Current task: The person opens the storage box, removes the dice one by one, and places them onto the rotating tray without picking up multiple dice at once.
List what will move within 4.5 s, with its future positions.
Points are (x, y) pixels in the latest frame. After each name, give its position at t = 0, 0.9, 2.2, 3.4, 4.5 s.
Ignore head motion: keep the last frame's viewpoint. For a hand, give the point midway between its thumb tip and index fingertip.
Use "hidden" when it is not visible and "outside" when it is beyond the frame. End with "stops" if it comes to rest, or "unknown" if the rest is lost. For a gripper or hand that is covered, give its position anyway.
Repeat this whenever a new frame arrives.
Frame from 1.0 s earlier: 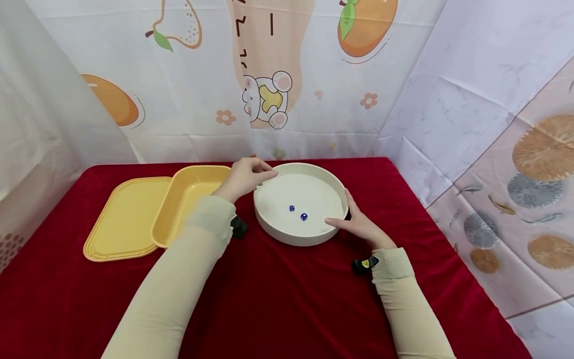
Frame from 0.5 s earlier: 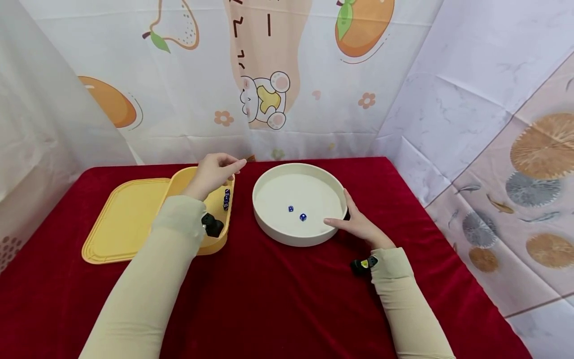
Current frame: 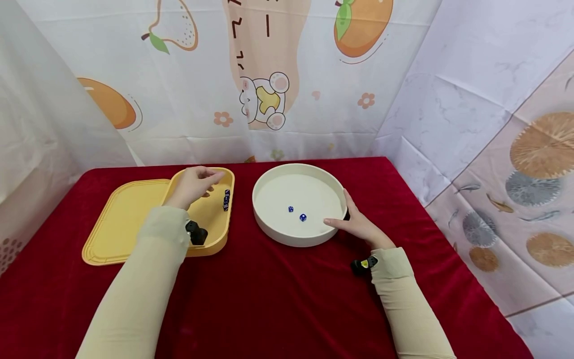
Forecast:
left hand: (218, 175) (216, 193) (221, 206) stops

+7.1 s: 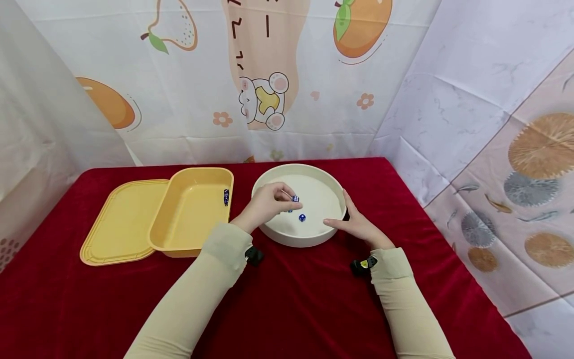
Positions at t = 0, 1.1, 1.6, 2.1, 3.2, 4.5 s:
blue die: (295, 199) (293, 217) (292, 219) hidden (289, 222) (289, 222)
left hand: (296, 203) (294, 223) (292, 224) (295, 221) (260, 156) (221, 198)

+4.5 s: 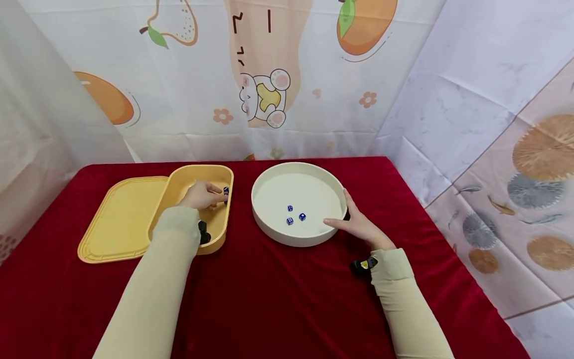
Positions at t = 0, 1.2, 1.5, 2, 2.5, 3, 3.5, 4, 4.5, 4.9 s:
blue die: hidden hidden hidden hidden hidden hidden (248, 158) (271, 175) (279, 189) (277, 195)
left hand: (221, 196) (222, 200) (221, 200) (219, 198) (218, 186) (224, 165) (249, 160) (272, 177) (281, 192) (279, 197)

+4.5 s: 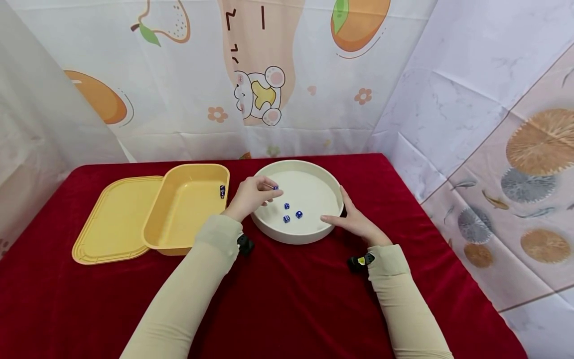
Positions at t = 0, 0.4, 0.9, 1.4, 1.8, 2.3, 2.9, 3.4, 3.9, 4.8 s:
blue die: (275, 187) (273, 193) (274, 197) (275, 212) stops
left hand: (277, 190) (275, 195) (275, 200) (274, 200) (274, 195) (263, 171) (231, 158) (218, 172) (219, 181) (218, 194)

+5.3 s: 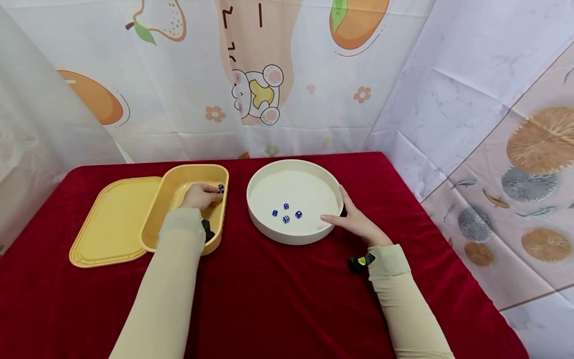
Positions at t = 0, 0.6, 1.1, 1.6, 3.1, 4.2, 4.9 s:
blue die: (220, 192) hidden hidden hidden (276, 175) (282, 188) (281, 192)
left hand: (217, 194) (216, 191) (214, 179) (227, 165) (275, 176) (281, 190) (281, 194)

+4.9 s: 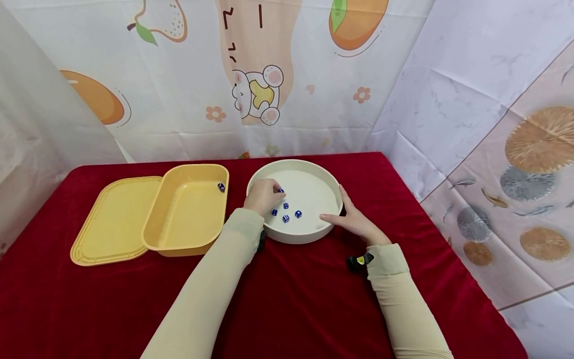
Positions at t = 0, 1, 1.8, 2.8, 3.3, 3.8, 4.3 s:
left hand: (281, 193) (271, 165) (226, 154) (213, 169) (216, 180) (218, 186) (219, 190)

